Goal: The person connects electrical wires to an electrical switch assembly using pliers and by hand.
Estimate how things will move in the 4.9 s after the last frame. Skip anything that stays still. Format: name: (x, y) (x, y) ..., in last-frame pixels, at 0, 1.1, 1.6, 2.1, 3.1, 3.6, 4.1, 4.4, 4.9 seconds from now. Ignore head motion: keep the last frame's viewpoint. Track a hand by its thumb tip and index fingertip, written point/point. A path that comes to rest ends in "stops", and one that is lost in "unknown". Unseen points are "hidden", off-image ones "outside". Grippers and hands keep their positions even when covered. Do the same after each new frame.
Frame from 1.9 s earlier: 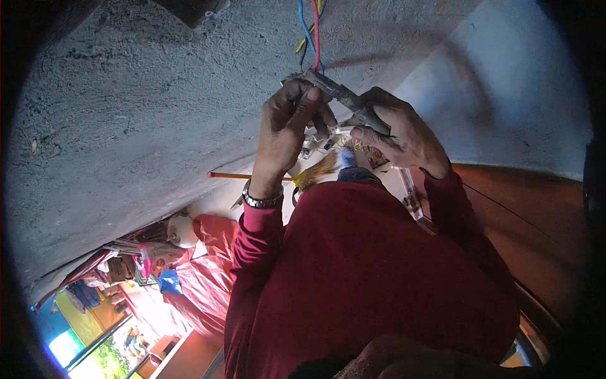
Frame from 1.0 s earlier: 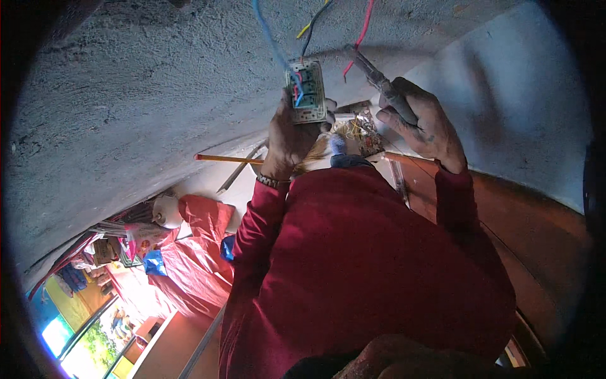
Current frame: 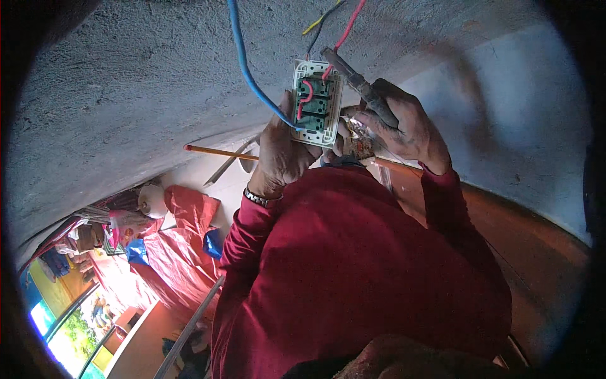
white electrical switch assembly: (316, 102) (311, 104) (300, 96) (288, 88) (286, 85) (282, 76) (252, 83) (248, 87) (263, 88)
dark metal pliers: (360, 85) (364, 86) (361, 85) (354, 84) (351, 83) (344, 84) (347, 84) (349, 83) (344, 79)
red wire: (347, 30) (359, 28) (361, 23) (345, 18) (341, 12) (317, 7) stops
left hand: (284, 95)/(334, 100) (271, 104)/(327, 90) (268, 101)/(313, 85) (251, 94)/(302, 77) (259, 96)/(297, 80) (267, 87)/(280, 63) (219, 91)/(266, 71) (213, 98)/(263, 74) (223, 93)/(273, 68)
right hand: (361, 120)/(367, 104) (377, 120)/(374, 95) (371, 126)/(375, 96) (355, 116)/(362, 95) (357, 118)/(366, 97) (359, 122)/(359, 99) (346, 120)/(349, 95) (348, 118)/(349, 104) (345, 114)/(356, 101)

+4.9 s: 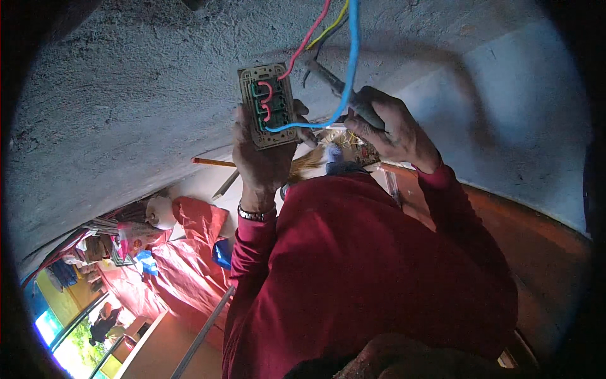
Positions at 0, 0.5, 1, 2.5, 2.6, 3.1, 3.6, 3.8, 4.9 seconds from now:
white electrical switch assembly: (268, 105) (296, 105) (297, 105) (255, 90) (262, 91) (262, 88) (259, 93) (261, 92) (260, 85)
dark metal pliers: (346, 93) (340, 100) (341, 104) (337, 108) (337, 108) (336, 111) (335, 109) (333, 111) (332, 105)
black wire: (320, 45) (329, 39) (336, 42) (338, 44) (339, 42) (336, 44) (328, 44) (327, 45) (314, 43)
left hand: (230, 111)/(277, 85) (262, 106)/(306, 88) (263, 103)/(305, 89) (237, 111)/(245, 82) (245, 106)/(253, 83) (236, 98)/(251, 78) (240, 105)/(258, 84) (236, 107)/(260, 81) (244, 99)/(246, 76)
right hand: (348, 127)/(358, 113) (343, 133)/(343, 112) (343, 133)/(345, 120) (345, 139)/(347, 119) (347, 139)/(349, 121) (351, 141)/(347, 121) (342, 139)/(339, 112) (342, 142)/(345, 117) (352, 137)/(351, 116)

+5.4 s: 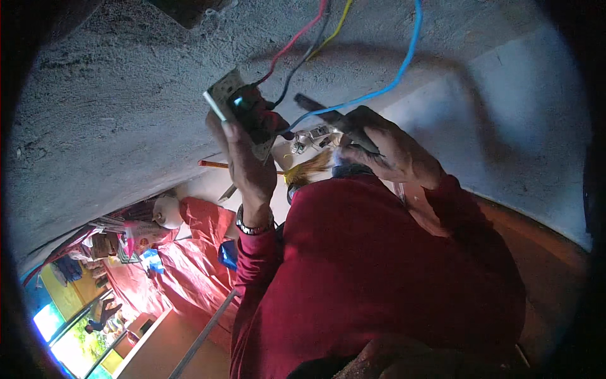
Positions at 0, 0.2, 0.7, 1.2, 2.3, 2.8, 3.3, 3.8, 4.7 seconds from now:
white electrical switch assembly: (244, 110) (240, 111) (247, 115) (253, 121) (290, 114) (295, 98) stops
dark metal pliers: (337, 119) (356, 101) (352, 86) (344, 83) (353, 137) (361, 141) (373, 138) (362, 126) (357, 146)
yellow wire: (334, 33) (334, 33) (334, 33) (337, 28) (344, 70) (344, 26) (379, 7) (372, 8) (345, 53)
left hand: (218, 124)/(232, 97) (219, 124)/(230, 95) (223, 125)/(239, 94) (237, 128)/(247, 97) (246, 108)/(292, 88) (284, 140)/(268, 117) (329, 142)/(327, 127) (324, 144)/(318, 140) (317, 155)/(314, 152)
right hand: (345, 152)/(351, 131) (358, 134)/(367, 118) (344, 121)/(366, 110) (336, 114)/(353, 106) (350, 172)/(363, 154) (362, 170)/(371, 152) (368, 162)/(372, 153) (360, 147)/(362, 148) (352, 167)/(350, 144)

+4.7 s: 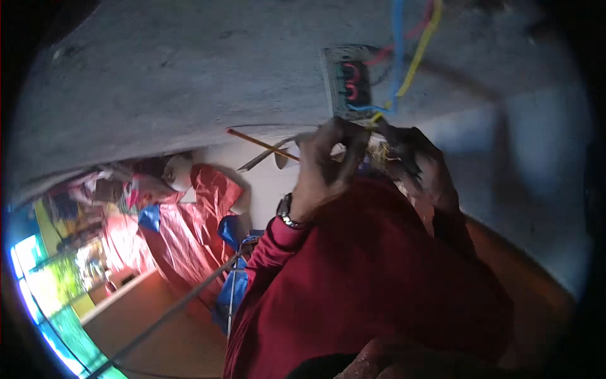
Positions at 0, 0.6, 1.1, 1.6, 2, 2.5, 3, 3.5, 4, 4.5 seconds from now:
white electrical switch assembly: (348, 82) (348, 82) (358, 89) (367, 103) (365, 103) (365, 102) (364, 100) (366, 99) (348, 96) (330, 85)
dark metal pliers: (398, 148) (405, 150) (404, 148) (401, 131) (405, 128) (407, 128) (406, 126) (406, 126) (401, 125) (390, 121)
yellow wire: (417, 59) (419, 82) (412, 83) (413, 81) (417, 79) (418, 79) (416, 75) (417, 75) (426, 71) (417, 62)
left hand: (365, 143)/(362, 140) (378, 150)/(372, 144) (330, 91)/(357, 80) (331, 95)/(369, 97) (326, 96)/(364, 96) (331, 96)/(366, 94) (333, 93)/(369, 93) (333, 93)/(372, 93) (333, 105)/(357, 83) (363, 114)/(343, 82)
right hand: (388, 166)/(392, 145) (396, 176)/(403, 151) (399, 174)/(410, 157) (398, 157)/(409, 140) (403, 153)/(415, 137) (404, 150)/(417, 138) (404, 151)/(416, 135) (407, 146)/(417, 132) (396, 155)/(411, 141) (388, 154)/(397, 141)

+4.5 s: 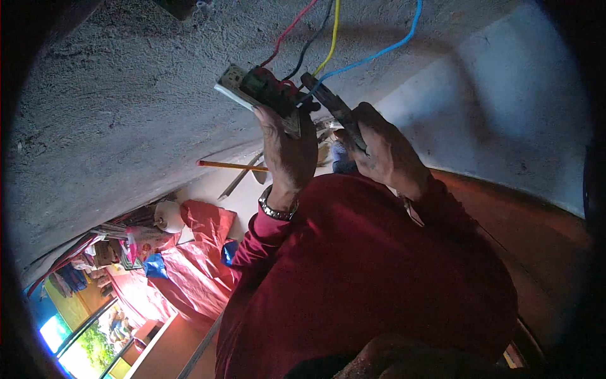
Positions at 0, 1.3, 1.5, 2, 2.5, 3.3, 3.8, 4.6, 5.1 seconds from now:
white electrical switch assembly: (260, 95) (253, 91) (257, 91) (255, 86) (254, 82) (300, 86) (304, 61) (294, 80) (273, 109)
dark metal pliers: (336, 107) (350, 90) (343, 91) (342, 89) (341, 91) (376, 103) (379, 163) (376, 120) (344, 84)
yellow wire: (334, 40) (324, 38) (325, 36) (323, 36) (326, 34) (270, 65) stops
left hand: (305, 111)/(274, 86) (243, 108)/(264, 81) (256, 108)/(270, 83) (245, 92)/(267, 76) (245, 87)/(264, 69) (284, 96)/(300, 78) (316, 126)/(325, 122) (266, 82)/(286, 62) (237, 95)/(286, 83)
right hand: (345, 140)/(350, 124) (374, 112)/(367, 86) (367, 112)/(364, 87) (366, 110)/(371, 88) (362, 113)/(366, 93) (367, 126)/(369, 120) (364, 176)/(364, 177) (372, 143)/(373, 134) (355, 115)/(353, 102)

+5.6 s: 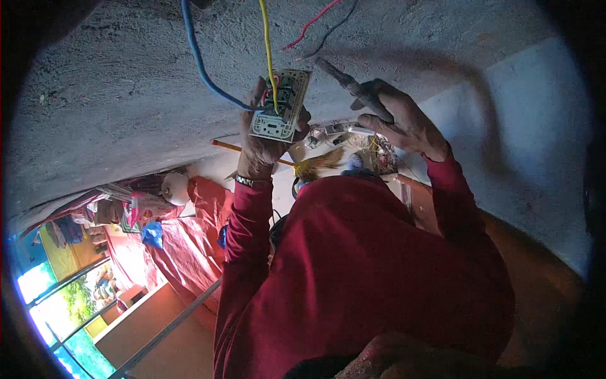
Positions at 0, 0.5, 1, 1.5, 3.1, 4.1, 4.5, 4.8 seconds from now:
white electrical switch assembly: (281, 104) (281, 105) (287, 100) (291, 97) (274, 91) (277, 82) stops
black wire: (334, 28) (330, 42) (329, 47) (335, 44) (312, 52) (312, 53) (311, 48) (309, 46)
left hand: (250, 84)/(291, 84) (254, 80)/(295, 83) (264, 71)/(304, 81) (267, 70)/(311, 80) (244, 79)/(278, 65) (252, 70)/(279, 60) (258, 69)/(275, 61) (261, 71)/(276, 61)
right hand: (361, 121)/(357, 101) (365, 116)/(376, 105) (375, 130)/(384, 105) (381, 126)/(389, 104) (374, 123)/(380, 96) (374, 124)/(375, 95) stops

